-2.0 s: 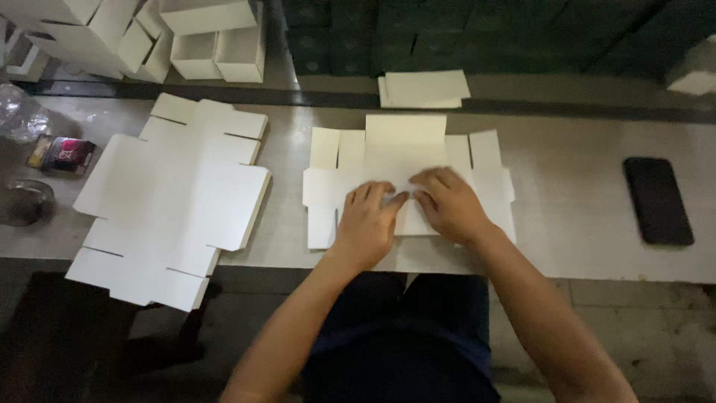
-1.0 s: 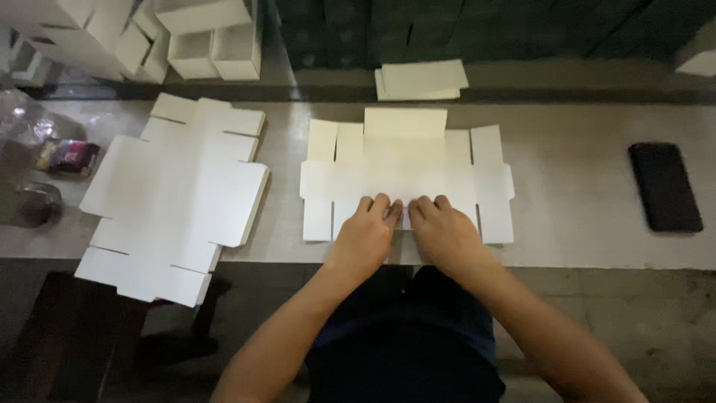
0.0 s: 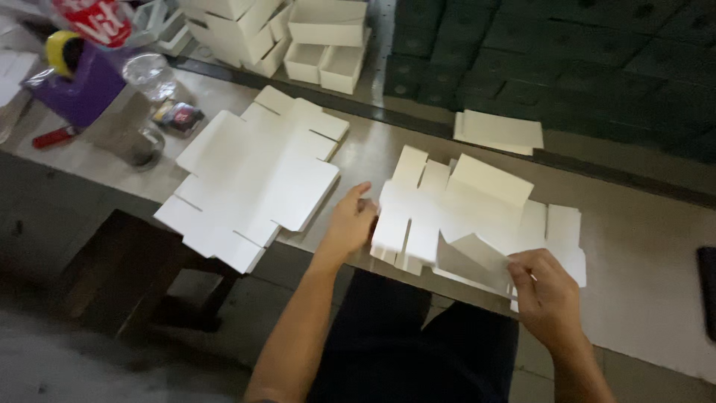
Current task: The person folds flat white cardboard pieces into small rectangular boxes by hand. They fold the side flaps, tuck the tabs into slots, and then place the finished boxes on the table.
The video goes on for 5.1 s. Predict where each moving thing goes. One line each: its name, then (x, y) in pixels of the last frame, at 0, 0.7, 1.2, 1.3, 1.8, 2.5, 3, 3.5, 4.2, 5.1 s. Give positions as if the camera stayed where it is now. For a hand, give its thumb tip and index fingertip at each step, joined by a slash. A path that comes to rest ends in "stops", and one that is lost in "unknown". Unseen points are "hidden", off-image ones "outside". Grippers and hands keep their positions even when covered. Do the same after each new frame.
white die-cut cardboard box blank: (475, 224) (435, 191) (251, 175) (252, 178) (256, 172) stops
white cardboard blank / small box: (470, 272) (470, 272) (456, 208) (459, 210) (529, 196) (508, 220) (507, 221) (514, 219) (524, 220) (503, 229)
left hand: (373, 202)/(369, 185) (339, 221)/(332, 195) (231, 243)/(155, 254) (255, 240)/(186, 230) (400, 235)/(378, 191) (383, 290)/(408, 258) (385, 277)/(406, 259) (406, 250)/(424, 249) (410, 246)/(428, 249) (377, 297)/(411, 257)
right hand: (518, 267)/(512, 269) (474, 300)/(532, 279) (481, 293)/(472, 276) (508, 305)/(488, 283) (542, 277)/(575, 250) (520, 332)/(503, 291) (528, 281)/(502, 272) (515, 277)/(509, 277) (514, 284)/(519, 285) (514, 332)/(511, 298)

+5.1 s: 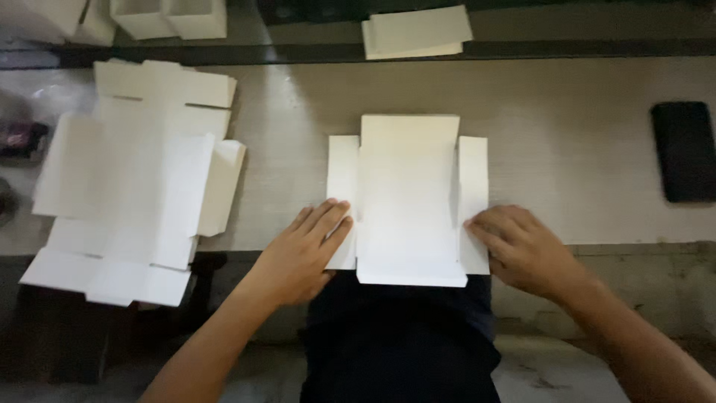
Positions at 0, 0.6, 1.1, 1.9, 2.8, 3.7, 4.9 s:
white cardboard blank / small box: (409, 199) (412, 191) (425, 179) (434, 192) (435, 181) (415, 171) (418, 181)
left hand: (329, 275)/(351, 223) (351, 214)/(353, 200) (399, 235)/(405, 224) (385, 258)/(413, 231) (382, 209)/(367, 184) (382, 228)/(394, 234) (405, 237)/(408, 238)
right hand: (479, 260)/(466, 229) (488, 215)/(498, 199) (440, 246)/(436, 239) (408, 276)/(411, 218) (391, 235)/(389, 205) (421, 248)/(423, 245) (450, 231)/(442, 233)

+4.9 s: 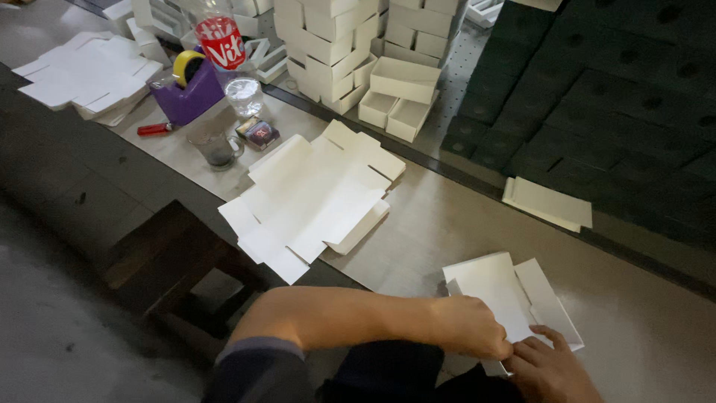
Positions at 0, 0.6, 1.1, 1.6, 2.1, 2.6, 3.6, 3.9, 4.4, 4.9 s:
white cardboard blank / small box: (509, 305) (508, 294) (515, 282) (515, 290) (522, 298) (522, 294) (522, 307) (511, 327) (506, 327) (509, 310)
left hand: (483, 341)/(484, 344) (471, 337)/(479, 346) (482, 315)/(480, 313) (484, 326)/(481, 332) (483, 330)/(482, 334) (482, 324)/(479, 330) (492, 322)/(478, 312) (471, 322)/(463, 310) (466, 334)/(462, 303) (488, 305)/(502, 298)
right hand: (515, 368)/(507, 364) (504, 361)/(493, 353) (522, 346)/(528, 349) (498, 355)/(503, 350) (508, 363)/(503, 351) (506, 364)/(499, 356) (520, 325)/(527, 303) (578, 339)/(573, 309) (545, 341)/(558, 333) (534, 328)/(524, 310)

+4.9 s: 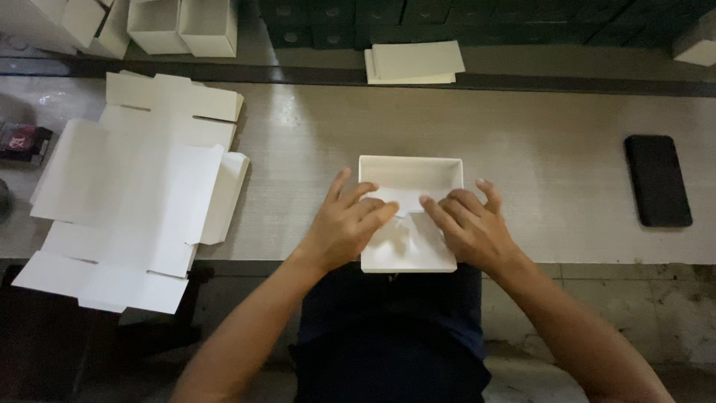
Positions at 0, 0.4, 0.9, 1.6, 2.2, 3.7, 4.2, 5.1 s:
white cardboard blank / small box: (409, 210) (415, 211) (412, 213) (415, 204) (413, 205) (428, 212) (418, 206) (392, 202)
left hand: (388, 218)/(397, 205) (390, 239)/(395, 240) (392, 250)/(391, 256) (378, 217)/(368, 187) (370, 226)/(360, 179) (396, 276)/(406, 254) (391, 248)/(388, 247) (389, 239)/(387, 246)
right hand: (439, 212)/(424, 202) (424, 242)/(414, 235) (412, 259)/(414, 248) (420, 218)/(420, 227) (373, 266)/(386, 219) (430, 261)/(432, 255) (414, 241)/(427, 239) (424, 255)/(417, 256)

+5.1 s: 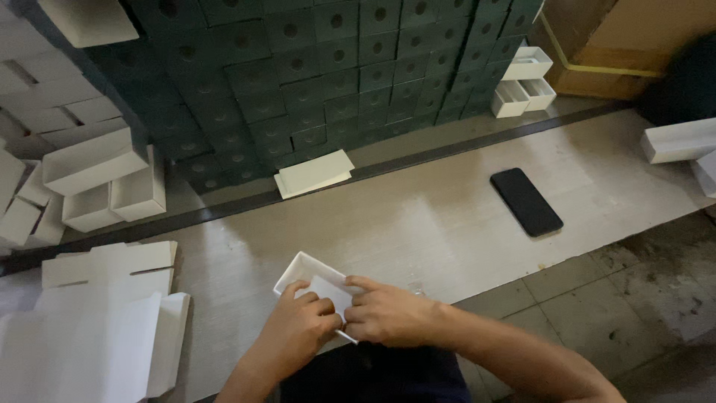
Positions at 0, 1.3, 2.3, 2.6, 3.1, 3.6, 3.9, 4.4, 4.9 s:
white cardboard blank / small box: (319, 291) (326, 278) (287, 313) (291, 291) (300, 277) (291, 283) (295, 282) (298, 281) (274, 276)
white rectangular insert card: (315, 171) (315, 171) (315, 171) (315, 171) (316, 182) (303, 277) (305, 289) (303, 290) (300, 278)
left hand: (328, 326)/(329, 333) (334, 318)/(332, 315) (240, 362)/(219, 336) (280, 330)/(263, 308) (289, 318)/(245, 281) (281, 320)/(227, 279) (285, 324)/(229, 280) (268, 329)/(263, 289) (283, 308)/(288, 286)
right hand: (359, 329)/(353, 332) (347, 355)/(356, 323) (354, 325)/(319, 295) (318, 207)/(310, 186) (329, 186)/(336, 189) (309, 285)/(304, 287) (313, 322)/(308, 294) (315, 325)/(281, 303) (344, 267)/(335, 251)

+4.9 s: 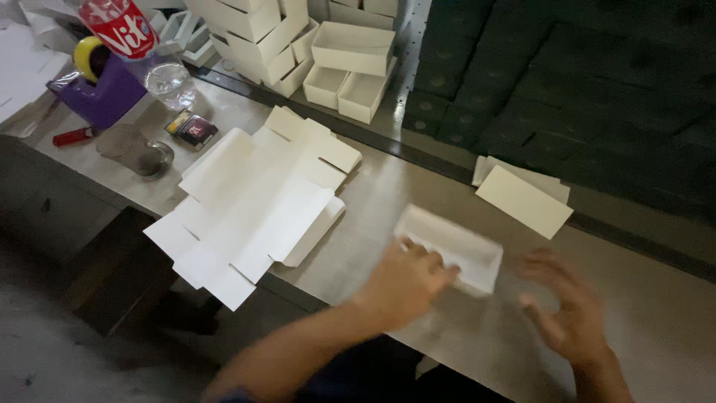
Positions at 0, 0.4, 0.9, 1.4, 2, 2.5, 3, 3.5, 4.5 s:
white die-cut cardboard box blank: (255, 204) (255, 204) (255, 204) (240, 191) (477, 310) (473, 320) (478, 321) (472, 320) (471, 319)
white cardboard blank / small box: (450, 251) (347, 82) (346, 90) stops
left hand: (438, 284)/(455, 269) (335, 100)/(355, 86) (343, 162)/(320, 139) (243, 225)/(262, 193) (428, 348)/(430, 312) (413, 330)/(427, 311) (413, 321)/(419, 319) (443, 314)/(430, 287) (440, 315)/(430, 299)
right hand: (522, 299)/(519, 275) (513, 272)/(519, 251) (507, 278)/(504, 267) (521, 310)/(522, 297) (601, 392)/(605, 366) outside/(531, 348) (555, 397)/(534, 354) (529, 338)/(543, 347) (528, 340)/(523, 327)

